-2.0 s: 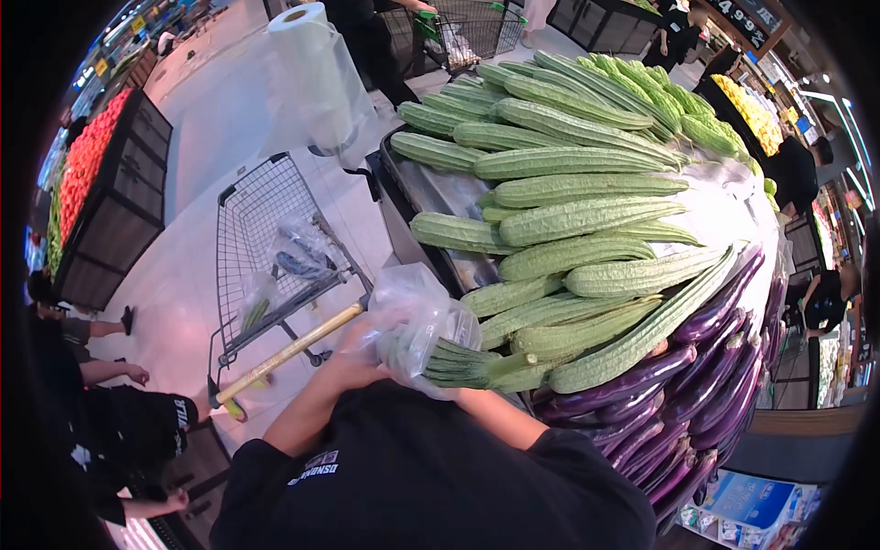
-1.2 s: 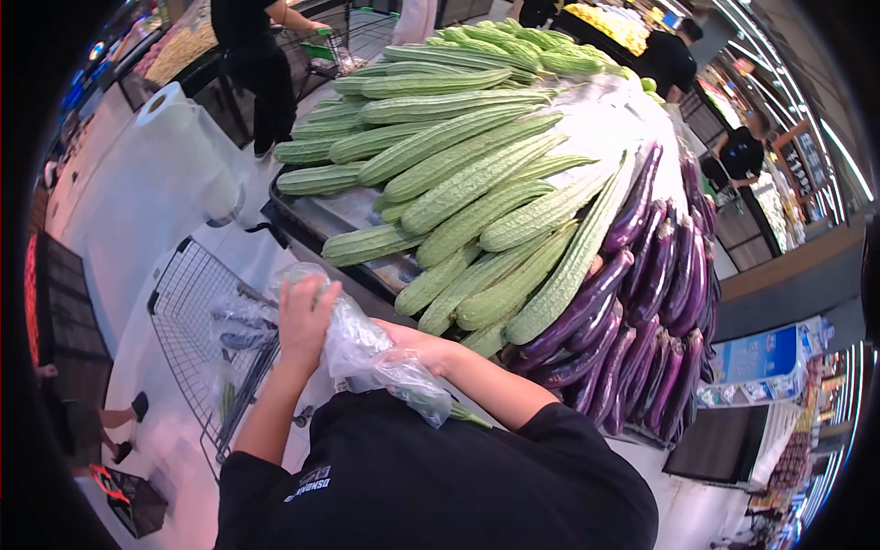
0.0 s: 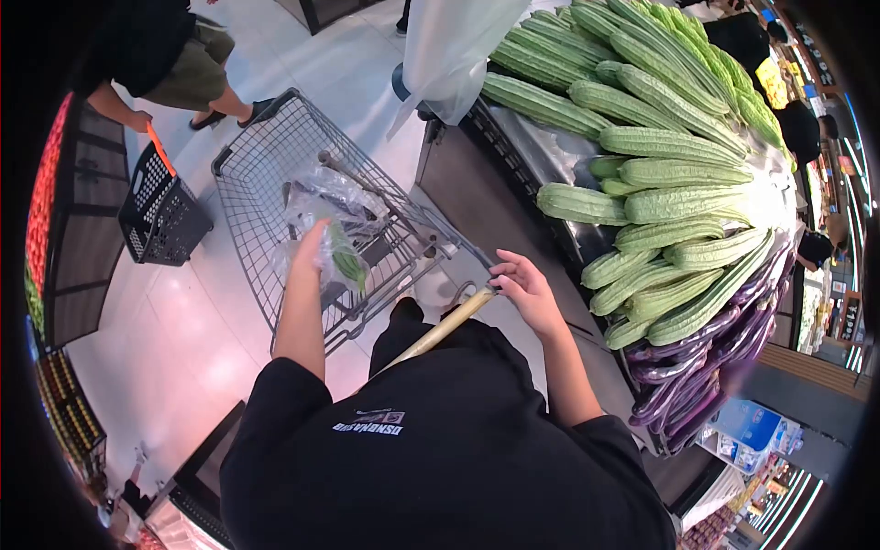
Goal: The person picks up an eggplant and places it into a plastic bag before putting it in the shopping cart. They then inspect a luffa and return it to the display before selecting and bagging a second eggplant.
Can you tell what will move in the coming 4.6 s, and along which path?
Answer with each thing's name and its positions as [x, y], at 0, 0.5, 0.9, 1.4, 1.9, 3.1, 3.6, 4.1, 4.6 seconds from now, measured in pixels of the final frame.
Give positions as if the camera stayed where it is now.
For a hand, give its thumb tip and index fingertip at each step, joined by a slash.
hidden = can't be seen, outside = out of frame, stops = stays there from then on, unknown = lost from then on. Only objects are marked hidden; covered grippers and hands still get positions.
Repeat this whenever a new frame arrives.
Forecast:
green luffa in a clear plastic bag: [330, 247] [373, 191] [386, 189] [375, 192] [386, 212] stops
wire shopping cart with a yellow handle: [323, 220] [323, 220] [323, 220] [323, 220] [323, 220] [328, 228] [337, 232] [335, 249] [335, 249]
eggplant in a clear plastic bag: [320, 219] [320, 219] [320, 219] [320, 219] [325, 211] [326, 225] [323, 227] [326, 231] [332, 233]
left hand: [327, 215]/[336, 221] [382, 182]/[392, 189] [389, 176]/[398, 184] [385, 178]/[381, 193] [351, 203]/[353, 222] [346, 218]/[349, 227] [342, 229]/[345, 235] stops
right hand: [499, 280]/[498, 254] [533, 293]/[540, 274] [523, 302]/[530, 285] [510, 281]/[520, 258] [485, 263]/[499, 236] [438, 275]/[435, 254] [438, 273]/[436, 256] [347, 236]/[341, 221] [344, 220]/[345, 197]

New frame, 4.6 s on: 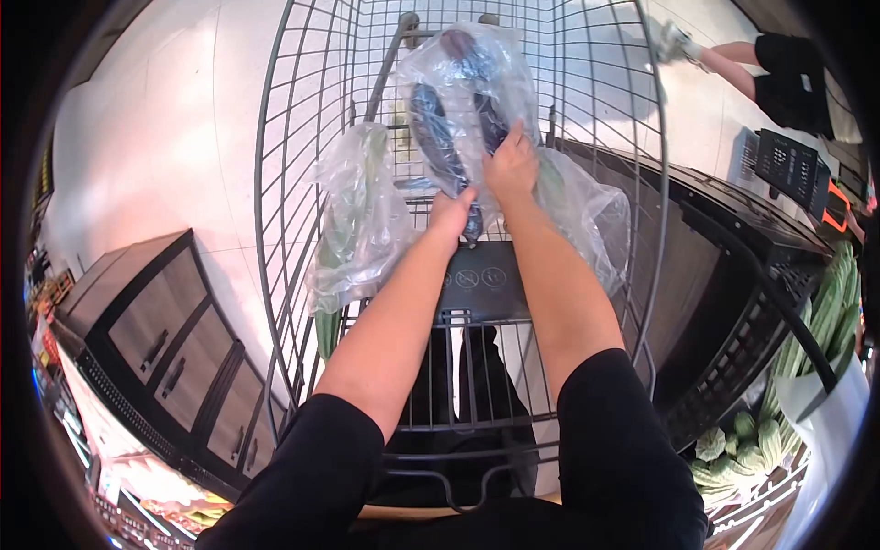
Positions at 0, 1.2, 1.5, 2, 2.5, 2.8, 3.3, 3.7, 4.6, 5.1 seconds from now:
wire shopping cart with a yellow handle: [465, 227] [465, 227] [465, 227] [465, 227] [656, 439] outside [580, 536] [590, 517] outside outside
eggplant in a clear plastic bag: [439, 142] [417, 168] [415, 191] [434, 189] [458, 158] [477, 143] stops
eggplant in a clear plastic bag: [484, 99] [496, 101] [473, 96] [498, 83] stops
left hand: [475, 185]/[468, 187] [441, 195]/[441, 211] [431, 230]/[428, 241] [457, 235]/[460, 245] [496, 204]/[482, 225] [524, 294]/[510, 277] [274, 473]/[226, 455] [280, 443]/[267, 427] outside [583, 535]/[595, 526]
right hand: [486, 152]/[520, 120] [493, 156]/[517, 136] [486, 171]/[515, 140] [469, 268]/[474, 266] [598, 504]/[617, 485] [612, 531]/[627, 520] outside outside [606, 541]/[620, 529] [638, 527]/[646, 514]

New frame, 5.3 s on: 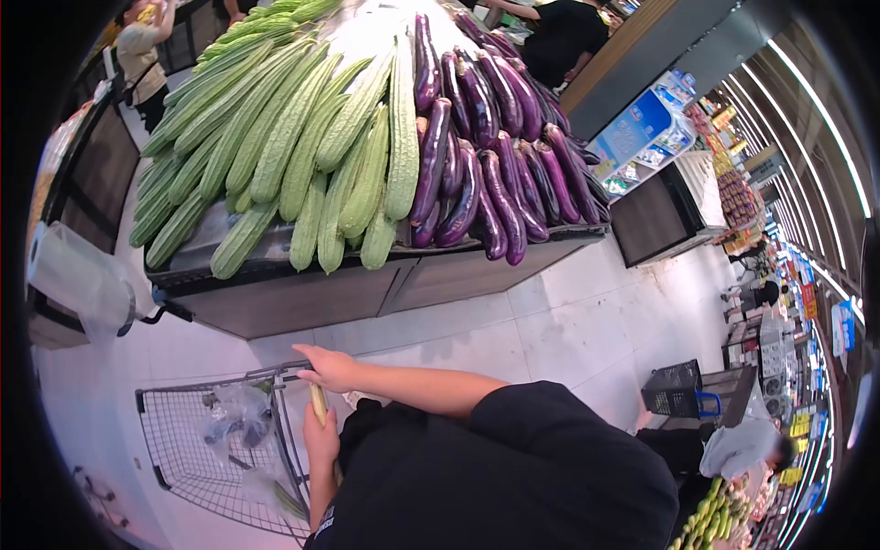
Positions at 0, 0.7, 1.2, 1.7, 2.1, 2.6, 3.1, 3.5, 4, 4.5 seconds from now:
wire shopping cart with a yellow handle: [231, 447] [224, 413] [209, 423] [223, 425] [225, 374] stops
dark purple eggplant with a green cap: [477, 99] [477, 99] [477, 99] [478, 85] [500, 86] [449, 102] [434, 123] [439, 123] [440, 116] [450, 139]
left hand: [331, 411]/[322, 406] [307, 371]/[305, 369] [288, 381]/[277, 383] [316, 376]/[298, 377] [308, 261]/[292, 249] [458, 117]/[430, 108] [418, 111]/[425, 115] [404, 106]/[426, 111] [425, 101]/[433, 104] [398, 115]/[431, 117]
right hand: [306, 372]/[300, 351] [459, 280]/[464, 267] [475, 138]/[504, 127] [475, 119]/[500, 108] [517, 121]/[481, 115] [460, 162]/[454, 131] [462, 182]/[448, 152] [458, 199]/[456, 137] [467, 180]/[445, 154] [474, 191]/[465, 162]

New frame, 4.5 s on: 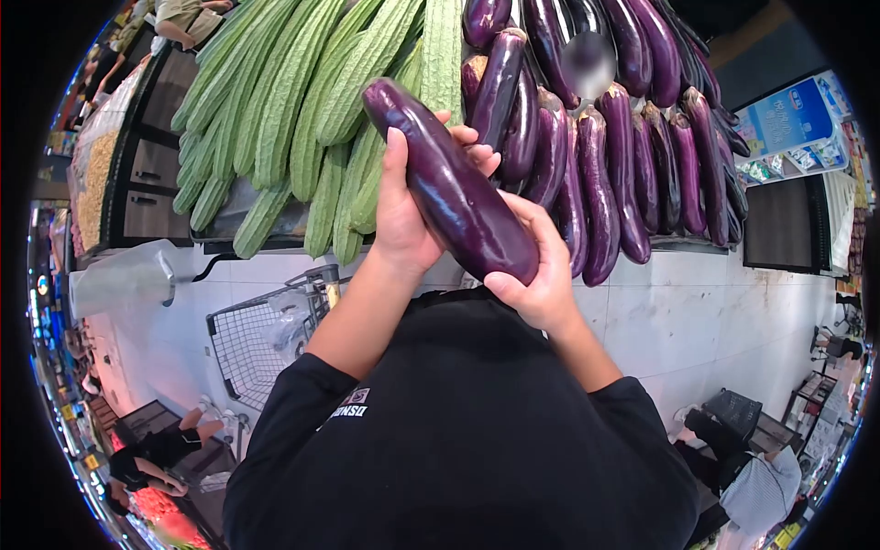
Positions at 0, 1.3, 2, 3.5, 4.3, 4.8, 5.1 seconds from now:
dark purple eggplant with a green cap: [451, 186] [418, 222] [445, 228] outside [616, 19] stops
left hand: [380, 133]/[447, 118] [426, 248]/[422, 163] [461, 246]/[443, 179] [437, 322]/[424, 295] [587, 290]/[576, 268] [611, 284]/[585, 251] [613, 284]/[590, 253]
right hand: [484, 272]/[499, 196] [479, 321]/[467, 234] [464, 315]/[467, 235] [556, 22]/[602, 7] [648, 231]/[670, 195] [651, 240]/[664, 213] [653, 239]/[661, 217]

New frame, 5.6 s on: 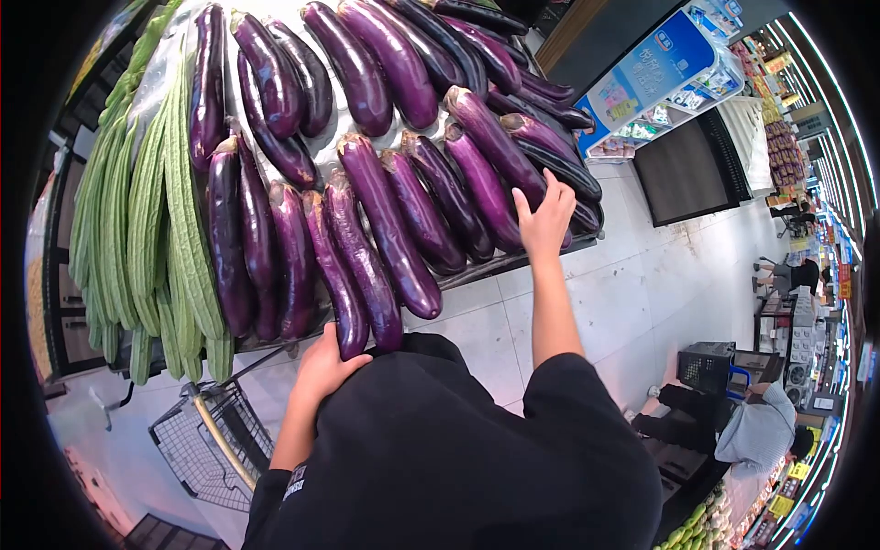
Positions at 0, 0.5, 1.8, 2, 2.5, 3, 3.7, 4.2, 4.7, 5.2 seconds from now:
long bright purple eggplant: [502, 151] [487, 148] [428, 235] [424, 239] [435, 231] [444, 230] [466, 230] [483, 220] [500, 210] [488, 119]
left hand: [367, 360]/[338, 333] [358, 362]/[331, 334] [361, 379]/[398, 294] [354, 376]/[397, 295] [355, 369]/[397, 287] [414, 356]/[389, 273] unknown
right hand: [513, 194]/[545, 173] [503, 196]/[525, 168] [480, 174]/[401, 159] [476, 173]/[401, 161] [493, 180]/[409, 155] [465, 218]/[430, 195] [495, 231]/[460, 185] unknown

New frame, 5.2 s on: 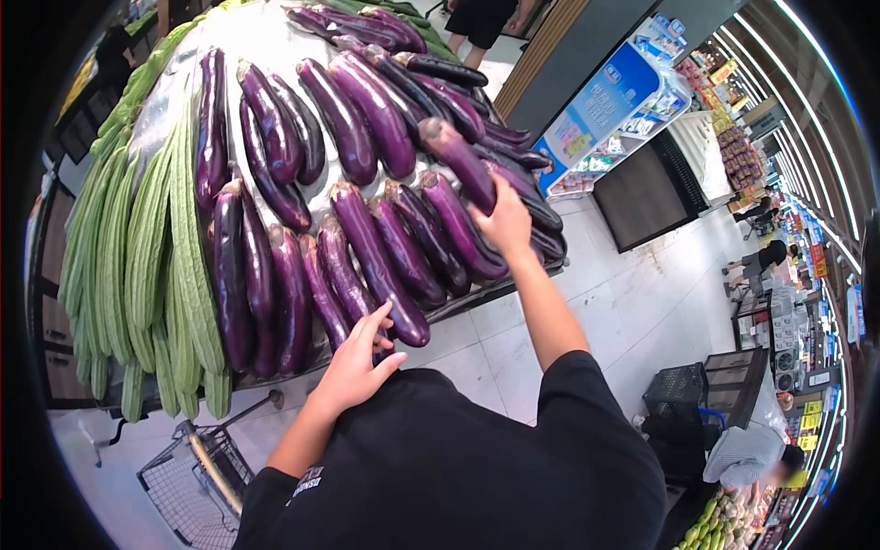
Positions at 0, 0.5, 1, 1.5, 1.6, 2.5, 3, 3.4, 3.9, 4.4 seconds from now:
wire shopping cart with a yellow handle: [193, 488] [193, 488] [193, 488] [193, 488] [193, 488] [216, 545] [210, 545] [202, 541] [179, 520] [172, 503]
long bright purple eggplant: [463, 168] [459, 180] [483, 221] stops
left hand: [402, 359]/[388, 306] [412, 359]/[399, 308] [399, 373]/[382, 329] [289, 425]/[271, 400] [255, 452]/[237, 436] [233, 498]/[227, 503] [229, 504]/[224, 507] [230, 512]/[231, 521] [203, 486]/[190, 488] [201, 467]/[202, 482]
right hand: [472, 208]/[496, 174] [461, 214]/[488, 185] [455, 278]/[466, 250] [432, 317]/[442, 288] [437, 322]/[449, 294] [408, 380]/[409, 352] [384, 398]/[378, 371] [297, 407]/[274, 384] [211, 368]/[191, 344] [175, 349]/[158, 340]

